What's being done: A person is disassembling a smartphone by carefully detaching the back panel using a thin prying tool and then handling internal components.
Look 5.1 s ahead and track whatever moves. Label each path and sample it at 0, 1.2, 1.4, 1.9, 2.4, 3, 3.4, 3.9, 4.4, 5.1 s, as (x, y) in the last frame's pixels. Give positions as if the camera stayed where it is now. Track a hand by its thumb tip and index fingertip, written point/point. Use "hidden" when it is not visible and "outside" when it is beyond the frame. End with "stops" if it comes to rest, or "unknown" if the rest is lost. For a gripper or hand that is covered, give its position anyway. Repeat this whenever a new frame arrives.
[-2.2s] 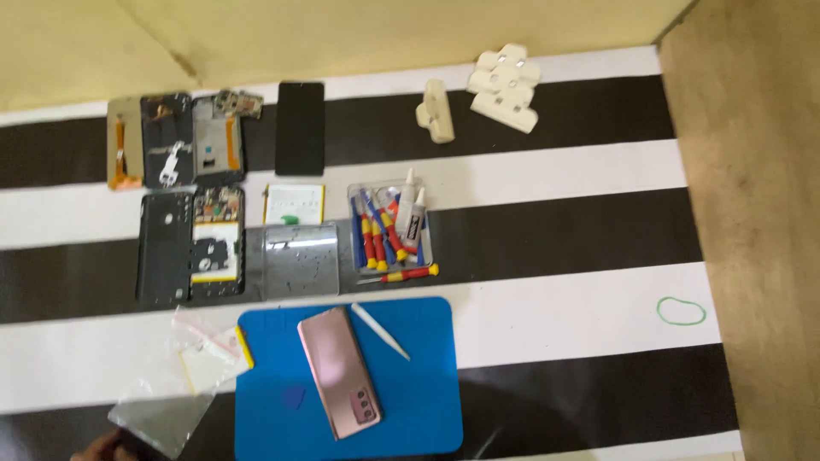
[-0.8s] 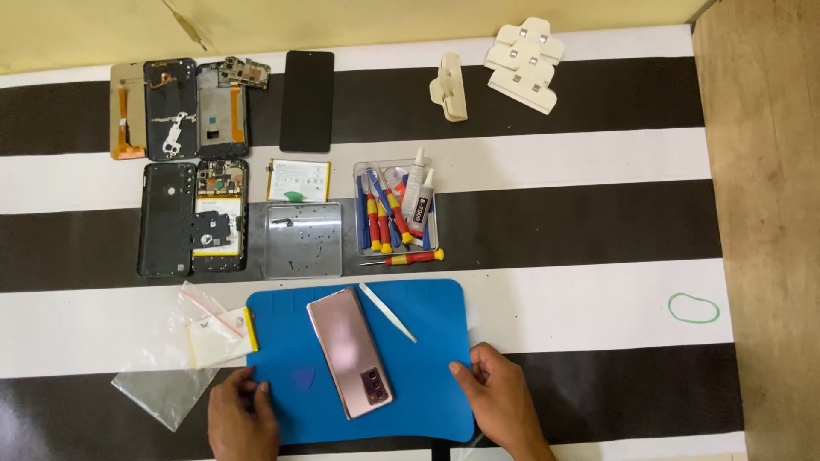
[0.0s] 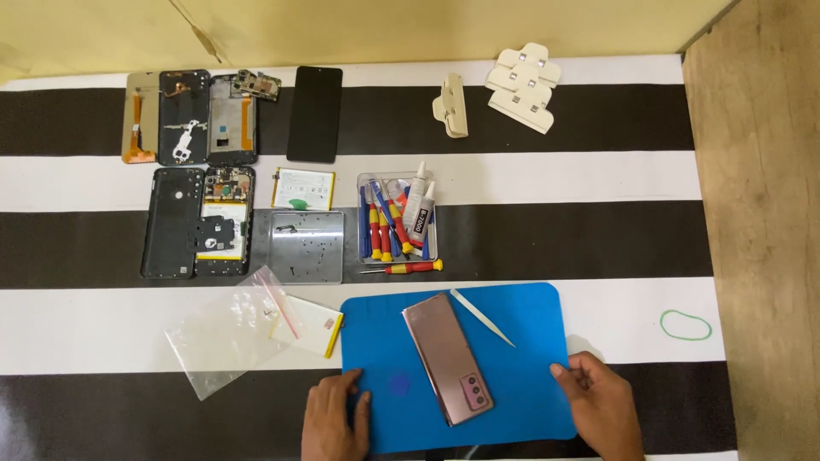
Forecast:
clear box of tools: (397, 219) (512, 210) (556, 211) (562, 215) stops
red and yellow screwdriver: (409, 268) (409, 268) (409, 268) (409, 268) (409, 268) (467, 243) (517, 242) (497, 237) (480, 244) (480, 244)
clear tray with screws: (306, 247) (306, 247) (306, 247) (306, 247) (316, 247) (409, 226) (456, 216) (460, 217) (465, 225) (465, 225)
white battery with green tab: (304, 190) (304, 190) (304, 190) (304, 190) (304, 190) (304, 190) (304, 190) (304, 190) (300, 192) (329, 196)
left hand: (370, 394)/(359, 372) (488, 238)/(483, 217) (539, 240)/(524, 215) (363, 266)/(363, 250) (357, 261)/(350, 264) (453, 239)/(442, 239) (501, 234)/(486, 227) (468, 254)/(474, 241) (216, 244)/(179, 229) (250, 268)/(193, 243)
right hand: (554, 367)/(560, 386) (552, 230)/(547, 230) (597, 230)/(590, 230) (515, 260)/(505, 252) (488, 267)/(480, 264) (526, 265)/(524, 251) (513, 271)/(519, 271) (496, 255)/(507, 250) (327, 221)/(326, 177) (348, 215)/(339, 182)

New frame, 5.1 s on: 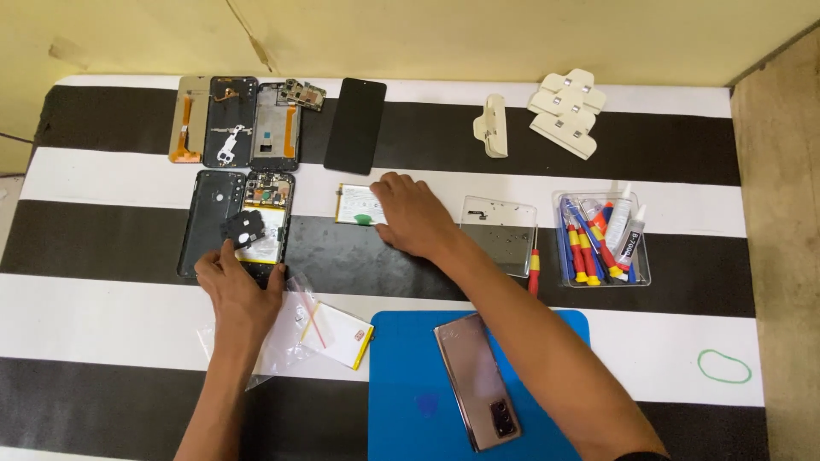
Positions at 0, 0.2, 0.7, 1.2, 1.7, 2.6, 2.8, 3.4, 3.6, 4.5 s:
white battery with green tab: (363, 205) (391, 208) (440, 212) (441, 210) (324, 202) stops
black phone screen: (355, 125) (355, 125) (355, 125) (355, 125) (359, 112) (422, 126) (428, 127) (421, 136) stops
phone midframe with circuit board: (277, 125) (277, 125) (277, 125) (277, 125) (288, 118) (361, 123) (367, 122) (365, 132) stops
black phone housing with white bracket: (231, 122) (231, 122) (231, 122) (231, 122) (231, 122) (231, 122) (231, 122) (226, 116) (209, 118) (228, 114)
display panel with orange flex cable: (190, 120) (190, 120) (190, 120) (190, 120) (190, 120) (190, 120) (190, 120) (185, 102) (169, 103) (192, 100)
black phone back cover: (210, 222) (210, 222) (238, 221) stops
opened phone with exposed battery: (264, 225) (264, 225) (290, 226) stops
small black motherboard cover: (243, 228) (243, 228) (268, 231) hidden hidden (259, 247) stops
left hand: (281, 271)/(229, 242) (281, 273)/(231, 242) (315, 272)/(269, 237) (285, 197)/(241, 168) (317, 161)/(267, 123) (375, 169)/(338, 116) (381, 168)/(344, 117) (219, 120)/(177, 100) (208, 125)/(180, 107) (226, 129)/(208, 105)
right hand: (382, 225)/(375, 192) (411, 231)/(404, 196) (457, 234)/(454, 200) (448, 228)/(449, 193) (331, 171)/(322, 144) (401, 178)/(401, 157) (405, 178)/(405, 158) (345, 179)/(347, 148) (263, 178)/(260, 152) (221, 168)/(223, 146)

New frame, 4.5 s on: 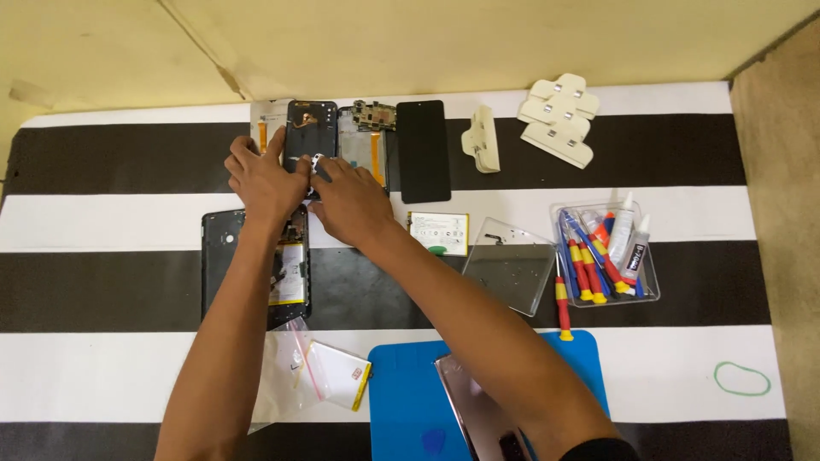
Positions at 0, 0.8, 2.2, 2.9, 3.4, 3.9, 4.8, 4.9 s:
black phone back cover: (222, 260) (242, 268) (234, 271) (235, 270) (270, 277) (321, 278) (328, 289) (328, 289)
opened phone with exposed battery: (291, 266) (291, 266) (291, 272) (300, 272) (335, 266) (381, 260) (374, 251) (374, 251)
left hand: (307, 160)/(281, 135) (246, 248)/(212, 224) (214, 260)/(207, 234) (209, 262)/(207, 234) (246, 266)/(246, 236) (296, 266)/(291, 236) (442, 268)/(451, 231) (445, 257)/(450, 229)
right hand: (314, 204)/(309, 179) (426, 347)/(419, 309) (260, 253)/(255, 229) (326, 288)/(272, 273) (358, 266)/(313, 271) (401, 265)/(358, 271) (532, 325)/(516, 309) (542, 324)/(524, 308)

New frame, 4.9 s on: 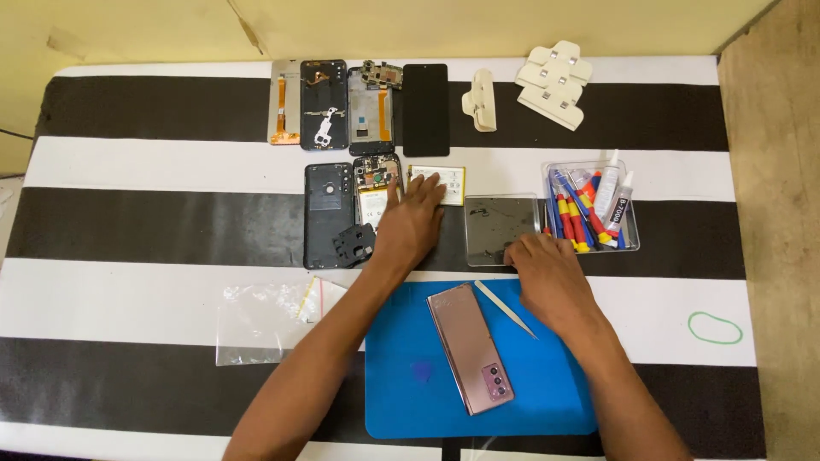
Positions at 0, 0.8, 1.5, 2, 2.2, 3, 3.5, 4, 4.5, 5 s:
blue prying pick: (422, 371) (422, 371) (422, 371) (422, 371) (422, 371) (422, 371) (422, 371) (420, 369) (418, 367) (442, 383)
clear zip bag: (269, 321) (269, 321) (269, 321) (262, 324) (264, 328) (245, 311) (245, 320) (260, 322) stops
white battery with yellow edge: (324, 298) (324, 298) (324, 298) (340, 312) (340, 313) (334, 330) (329, 340) (322, 341) stops
white battery with green tab: (437, 186) (425, 219) stops
left hand: (440, 211)/(445, 185) (364, 209)/(381, 205) (315, 221)/(306, 193) (344, 323)/(333, 279) (357, 333)/(336, 284) (317, 318)/(340, 285) (316, 298)/(320, 275) (426, 359)/(428, 327) (427, 379)/(417, 357) (436, 382)/(442, 382)
right hand: (526, 273)/(510, 258) (525, 283)/(501, 257) (519, 279)/(494, 265) (470, 362)/(481, 327) (443, 392)/(477, 329) (448, 385)/(484, 329) (448, 385)/(487, 330) (434, 392)/(485, 331) (474, 384)/(477, 361) (451, 412)/(452, 387)

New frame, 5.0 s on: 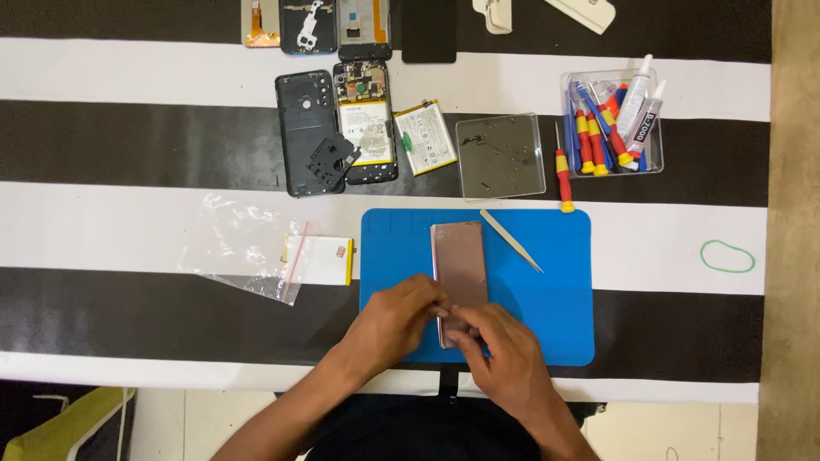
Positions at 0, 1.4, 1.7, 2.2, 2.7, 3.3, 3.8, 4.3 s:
rose-gold smartphone: (460, 283) (434, 298) (425, 303) (437, 305) stops
blue prying pick: (442, 309) (505, 308) (470, 263) (480, 270) (476, 259) hidden hidden hidden
left hand: (437, 307)/(444, 306) (399, 311)/(372, 263) (408, 357)/(384, 319) (432, 277)/(431, 253) (455, 240)/(447, 243) (457, 245)/(446, 249) stops
right hand: (452, 336)/(453, 312) (503, 315)/(498, 305) (468, 271)/(467, 243) (485, 276)/(489, 272) (483, 262)/(486, 266) (470, 250)/(473, 268) (473, 247)/(476, 271) (462, 275)/(466, 291)

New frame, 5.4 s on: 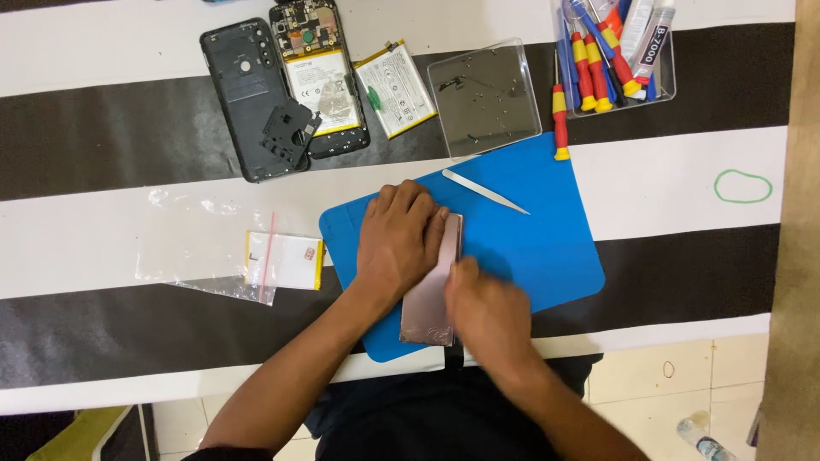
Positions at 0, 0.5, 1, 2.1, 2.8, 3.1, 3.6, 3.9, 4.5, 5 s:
rose-gold smartphone: (432, 280) (431, 281) (431, 282) (431, 282) (431, 284) (433, 275) (406, 260) (405, 258) (412, 246) (419, 246)
blue prying pick: hidden hidden hidden hidden hidden (493, 289) (514, 267) (494, 263) (518, 247) (511, 243)
left hand: (446, 208)/(432, 219) (445, 209)/(431, 220) (445, 212)/(432, 220) (445, 207)/(433, 218) (444, 212)/(433, 216) (479, 291)/(411, 229) (429, 309)/(466, 240) (470, 312)/(472, 237) (475, 276)/(466, 204) (432, 280)/(392, 222)
right hand: (452, 276)/(460, 284) (455, 252)/(461, 263) (454, 244)/(463, 263) (450, 279)/(460, 290) (486, 306)/(494, 319) (493, 295)/(488, 283) (504, 271)/(505, 269) (494, 260)/(484, 269) (517, 243)/(497, 229) (517, 243)/(499, 243)

